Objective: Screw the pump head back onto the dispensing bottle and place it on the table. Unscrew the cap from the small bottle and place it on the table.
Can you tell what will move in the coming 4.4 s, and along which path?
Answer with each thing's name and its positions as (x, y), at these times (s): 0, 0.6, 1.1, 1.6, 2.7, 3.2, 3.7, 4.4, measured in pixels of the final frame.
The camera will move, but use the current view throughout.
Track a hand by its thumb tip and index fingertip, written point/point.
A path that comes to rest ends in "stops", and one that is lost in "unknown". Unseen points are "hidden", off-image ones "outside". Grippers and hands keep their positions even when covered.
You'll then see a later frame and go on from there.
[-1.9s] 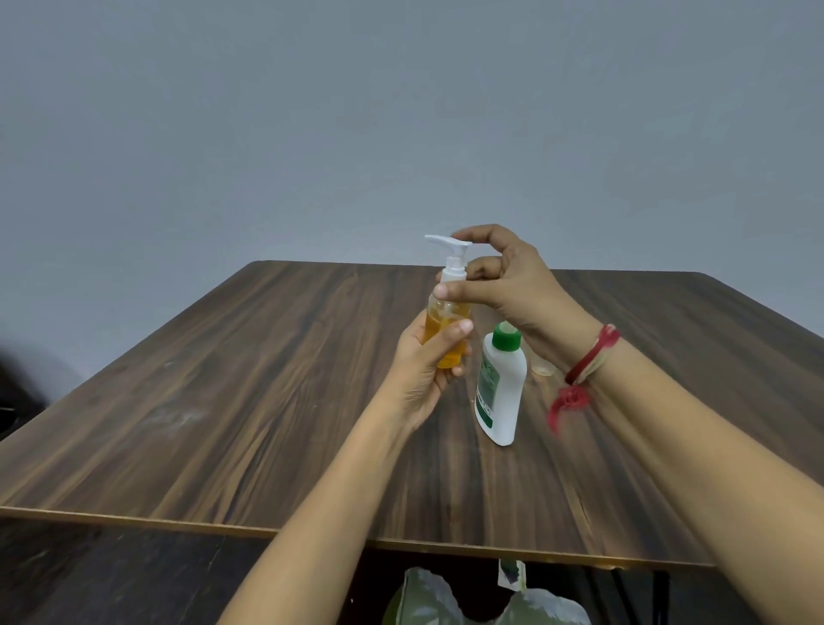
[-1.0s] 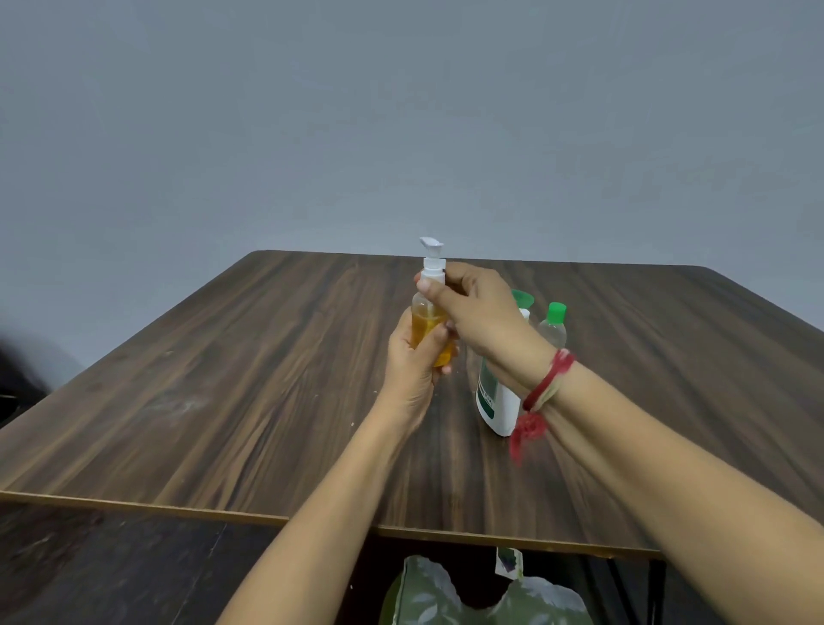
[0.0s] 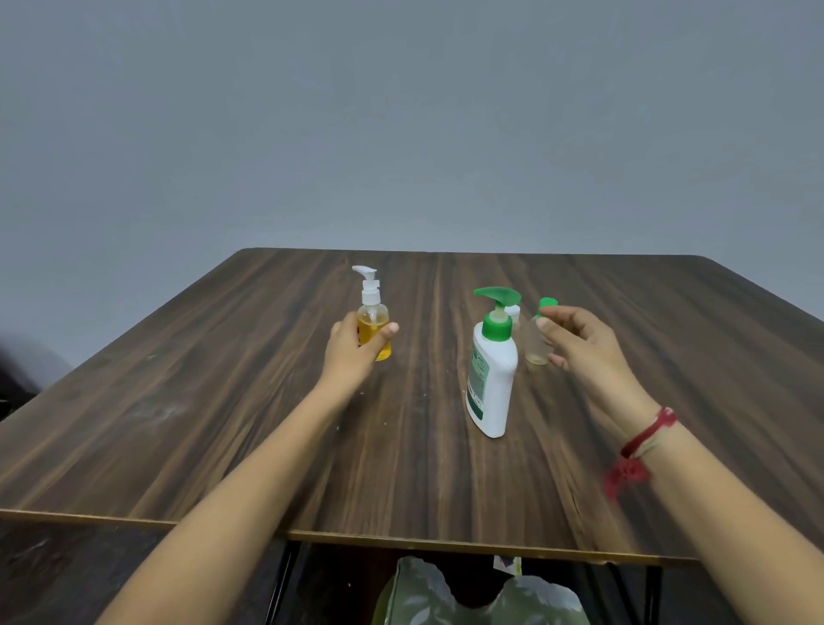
small pump bottle of amber soap: (373, 322) (391, 321) (381, 319) stops
small clear plastic bottle with label: (514, 325) (514, 325) (515, 328) (482, 224) (414, 378) (410, 378) (411, 394) (397, 389)
small white screw cap: (512, 311) (512, 311) (511, 312) (506, 156) (407, 331) (377, 337) (346, 362) (350, 386)
left hand: (393, 323)/(377, 329) (401, 337)/(382, 328) (377, 331)/(355, 317) (358, 236)/(386, 228) (406, 339)/(412, 313) (398, 320)/(370, 346) (354, 358)/(360, 347) (358, 385)/(348, 378)
right hand: (539, 320)/(538, 311) (511, 346)/(522, 339) (504, 331)/(509, 339) (466, 241)/(461, 214) (397, 386)/(400, 356) (402, 378)/(410, 349) (392, 409)/(407, 386) (384, 406)/(395, 381)

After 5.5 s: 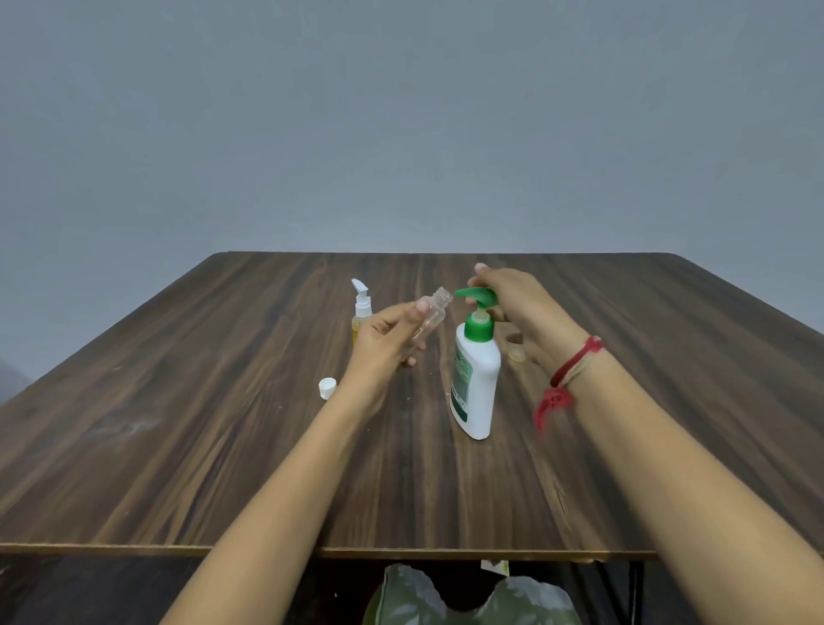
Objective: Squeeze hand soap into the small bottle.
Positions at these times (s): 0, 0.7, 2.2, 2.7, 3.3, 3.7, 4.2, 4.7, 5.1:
left hand: (424, 300)/(438, 314) (434, 289)/(424, 314) (392, 285)/(422, 313) (380, 286)/(419, 318) (389, 289)/(423, 321) (386, 287)/(421, 321) stops
right hand: (478, 265)/(467, 286) (458, 287)/(453, 295) (459, 298)/(433, 307) (458, 296)/(430, 305) (464, 300)/(435, 313) (463, 301)/(434, 312) (467, 303)/(437, 314) (461, 298)/(432, 310) (460, 299)/(435, 313)

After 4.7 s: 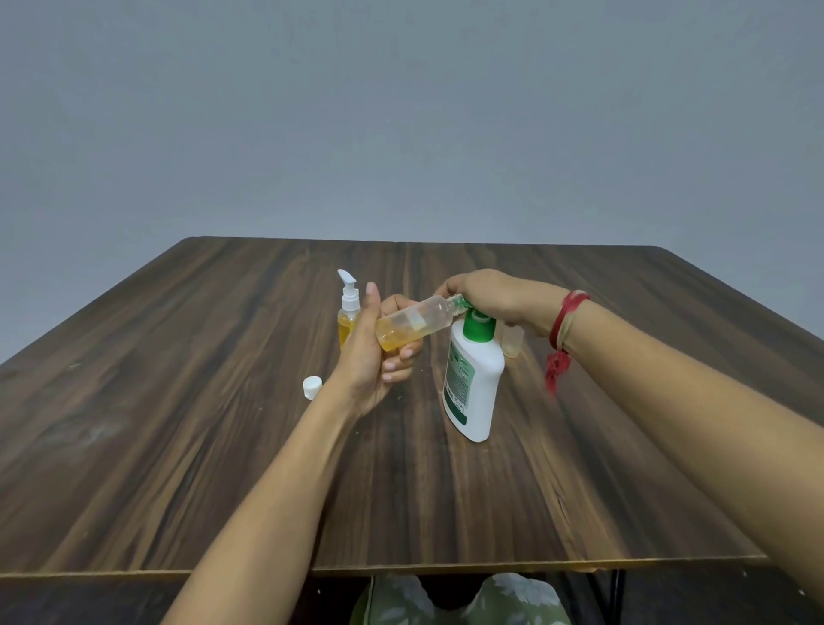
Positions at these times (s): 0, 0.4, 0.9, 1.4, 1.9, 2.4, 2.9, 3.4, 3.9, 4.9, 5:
left hand: (374, 279)/(418, 319) (376, 279)/(419, 320) (387, 286)/(419, 317) (384, 285)/(418, 318) (387, 287)/(419, 320) (390, 290)/(420, 319) stops

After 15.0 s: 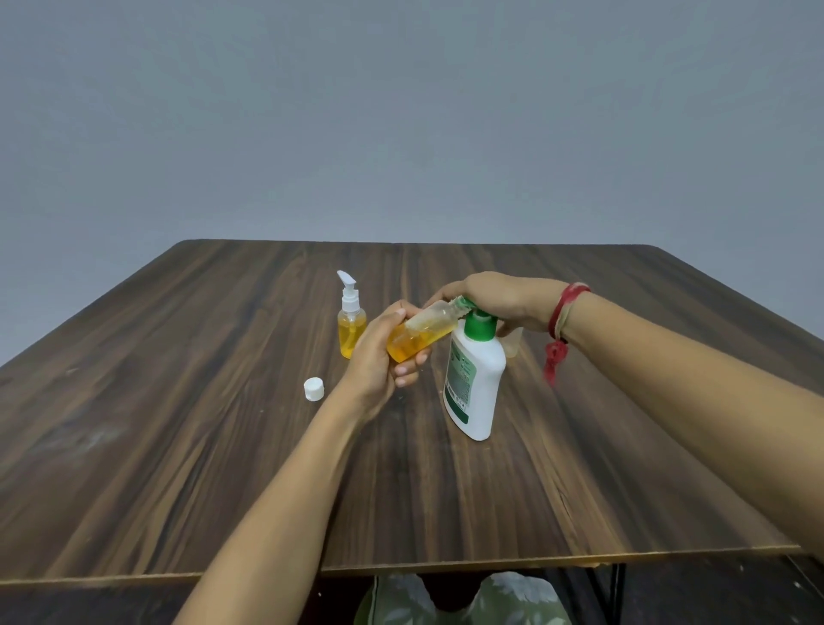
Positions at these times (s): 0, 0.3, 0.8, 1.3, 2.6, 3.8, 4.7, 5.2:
right hand: (452, 304)/(424, 316) (452, 307)/(425, 319) (452, 305)/(428, 319) (453, 304)/(425, 315) (456, 299)/(430, 313) (459, 297)/(437, 313) (459, 305)/(445, 318) (456, 299)/(439, 314)

